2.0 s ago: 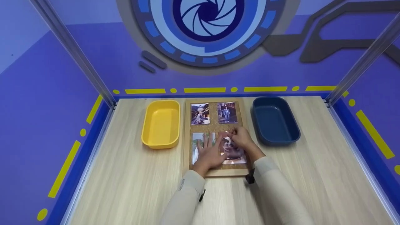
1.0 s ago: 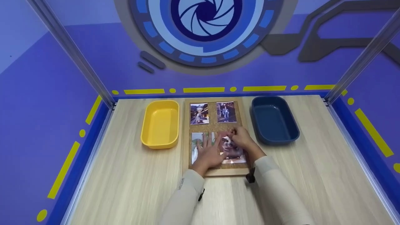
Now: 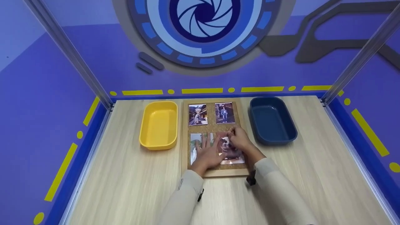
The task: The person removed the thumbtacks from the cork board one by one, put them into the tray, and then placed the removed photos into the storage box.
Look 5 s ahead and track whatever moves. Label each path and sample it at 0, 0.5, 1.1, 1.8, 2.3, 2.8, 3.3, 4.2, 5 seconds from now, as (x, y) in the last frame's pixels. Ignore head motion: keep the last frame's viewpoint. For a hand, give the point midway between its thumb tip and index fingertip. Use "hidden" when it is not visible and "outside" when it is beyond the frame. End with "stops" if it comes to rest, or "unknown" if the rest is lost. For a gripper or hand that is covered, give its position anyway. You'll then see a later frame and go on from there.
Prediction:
right hand: (231, 135) (235, 133) (242, 126) (261, 122) (272, 126) (275, 131) (278, 133) (276, 134) (273, 125)

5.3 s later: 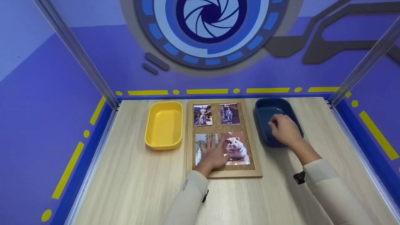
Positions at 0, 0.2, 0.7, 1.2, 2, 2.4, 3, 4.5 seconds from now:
left hand: (230, 146) (230, 146) (230, 146) (230, 146) (230, 146) (230, 147) (230, 146) (213, 138)
right hand: (271, 125) (263, 129) (246, 137) (246, 140) (245, 142) (245, 144) (245, 146) (242, 148)

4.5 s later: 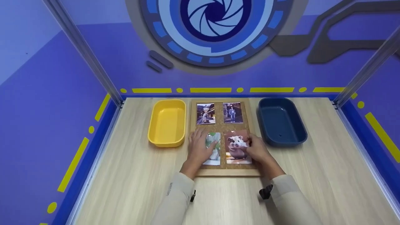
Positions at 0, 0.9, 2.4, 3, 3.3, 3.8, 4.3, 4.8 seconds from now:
yellow plastic box: (168, 123) (168, 123) (169, 126) (171, 130) stops
left hand: (215, 136) (155, 130) (160, 138) (162, 141) unknown

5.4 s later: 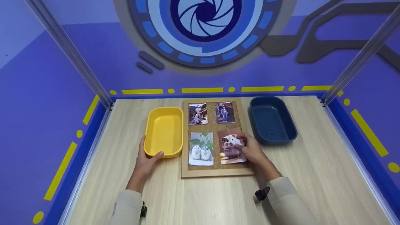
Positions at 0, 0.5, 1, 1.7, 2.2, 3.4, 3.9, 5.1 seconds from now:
brown photo of a single hamster: (232, 146) (233, 143) (234, 140) (231, 138) (221, 136) (199, 132) (191, 130) (172, 132)
right hand: (239, 144) (240, 141) (240, 138) (237, 137) (228, 134) (205, 130) (198, 128) (178, 129)

